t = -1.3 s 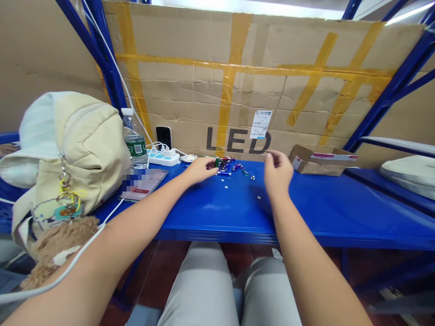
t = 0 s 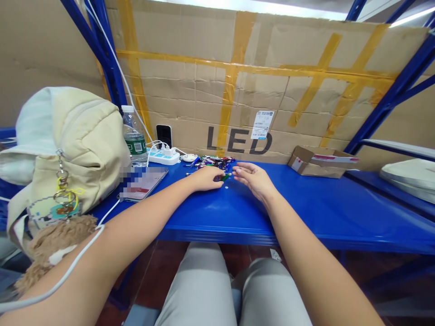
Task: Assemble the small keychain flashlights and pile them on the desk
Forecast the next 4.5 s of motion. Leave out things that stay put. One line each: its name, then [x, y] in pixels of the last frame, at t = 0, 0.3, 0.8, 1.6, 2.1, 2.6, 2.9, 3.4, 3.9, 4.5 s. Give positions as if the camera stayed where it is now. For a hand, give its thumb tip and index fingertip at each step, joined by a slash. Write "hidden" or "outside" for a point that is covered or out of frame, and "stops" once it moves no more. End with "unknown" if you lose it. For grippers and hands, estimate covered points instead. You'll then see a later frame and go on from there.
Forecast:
green keychain flashlight: [225, 177] [228, 176] [229, 171] [231, 171] [232, 169] [232, 170] [231, 171] [231, 169] [229, 171] [218, 169]
left hand: [222, 183]/[222, 183] [228, 182]/[226, 183] [229, 177]/[224, 181] [229, 178]/[228, 181] [228, 174]/[228, 172] [224, 170]/[223, 171] [227, 173]/[224, 170] [207, 160]/[191, 154] [228, 173]/[226, 175] [222, 171]/[221, 168]
right hand: [235, 170]/[237, 165] [230, 171]/[230, 167] [231, 170]/[229, 166] [234, 167]/[231, 166] [235, 166]/[234, 165] [233, 166]/[235, 172] [233, 168]/[236, 173] [239, 166]/[241, 170] [234, 166]/[237, 173] [246, 171]/[244, 165]

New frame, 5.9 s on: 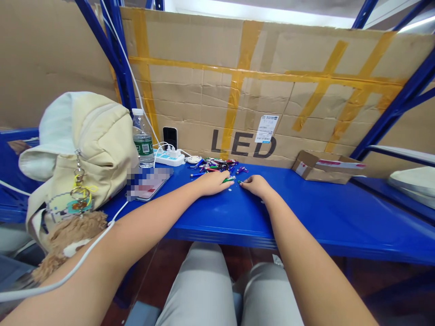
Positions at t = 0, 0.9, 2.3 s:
green keychain flashlight: [228, 179] [224, 169] [233, 171]
left hand: [234, 183]/[226, 182] [232, 171]/[226, 177] [235, 175]/[231, 182]
right hand: [241, 185]/[243, 188] [230, 180]/[233, 169] [236, 178]/[236, 180]

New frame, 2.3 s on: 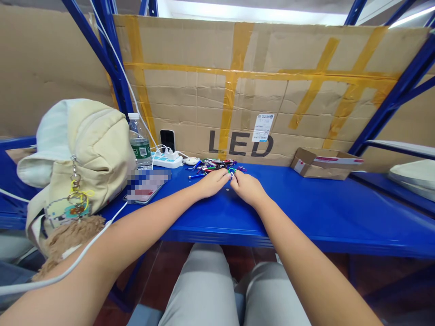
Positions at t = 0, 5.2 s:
green keychain flashlight: [229, 171] [219, 178]
left hand: [231, 175]/[228, 182] [211, 176]/[220, 178]

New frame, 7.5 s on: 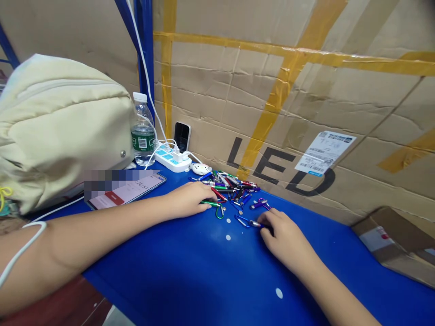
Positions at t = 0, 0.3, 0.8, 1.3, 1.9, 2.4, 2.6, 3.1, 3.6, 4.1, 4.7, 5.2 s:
green keychain flashlight: [213, 206] [205, 177] [203, 166] [210, 190] [209, 195] hidden hidden hidden [207, 202] [211, 201] [219, 227] [221, 223]
blue keychain flashlight: [255, 224] [259, 223] hidden hidden [279, 234] [279, 234] [279, 234] [279, 234] [279, 234] [279, 234] [279, 234] hidden
pile of multicolored keychain flashlights: [231, 188] [231, 188] [231, 188] [231, 188] [231, 188] [231, 188] [231, 188] [231, 188] [231, 188] [231, 191] [231, 198] [233, 199]
left hand: [211, 206]/[219, 203] [208, 183]/[215, 177] [204, 168]/[210, 161] [212, 191]/[218, 188] [207, 196]/[214, 193] [220, 221]/[229, 213] [219, 223]/[229, 215] [221, 225]/[228, 227] [202, 198]/[207, 192] [217, 210]/[223, 190] [216, 229]/[228, 220] [221, 211]/[224, 196]
right hand: [267, 227]/[258, 225] [272, 221]/[267, 220] [245, 232]/[237, 214] [244, 233]/[236, 222] [241, 243]/[225, 236] [240, 240]/[225, 231] [240, 240]/[225, 231] [240, 242]/[225, 231] [234, 251]/[221, 237] [224, 265]/[208, 252] [239, 235]/[234, 213] [242, 224]/[239, 208]

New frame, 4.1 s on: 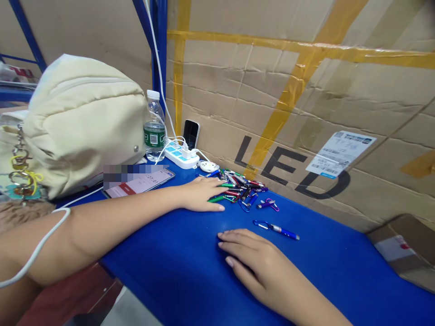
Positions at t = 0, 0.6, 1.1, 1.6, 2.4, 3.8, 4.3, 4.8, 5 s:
green keychain flashlight: [217, 198] [225, 223] [227, 220] stops
pile of multicolored keychain flashlights: [238, 189] [237, 195] [239, 198] [243, 199] [240, 199] [247, 205] [249, 204] [239, 207] [240, 209]
left hand: [224, 207]/[230, 188] [222, 224]/[234, 217] [228, 208]/[230, 194] [246, 195]/[246, 181] [233, 179]/[233, 184] [239, 187]/[241, 192] [244, 186]/[241, 192] [247, 187]/[238, 190] [244, 184]/[237, 188]
right hand: [230, 259]/[214, 246] [244, 233]/[240, 211] [248, 222]/[246, 206] [246, 198]/[246, 186] [252, 193]/[252, 191] [273, 187]/[272, 176] [278, 186]/[280, 176] [262, 193]/[260, 182] [264, 197]/[261, 185]

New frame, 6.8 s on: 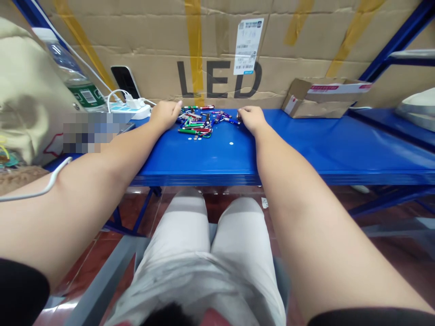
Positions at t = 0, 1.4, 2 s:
left hand: [181, 102]/[178, 115] [182, 109]/[178, 118] [189, 118]/[188, 121]
right hand: [239, 108]/[238, 116] [238, 117]/[236, 116] [238, 116]/[236, 118]

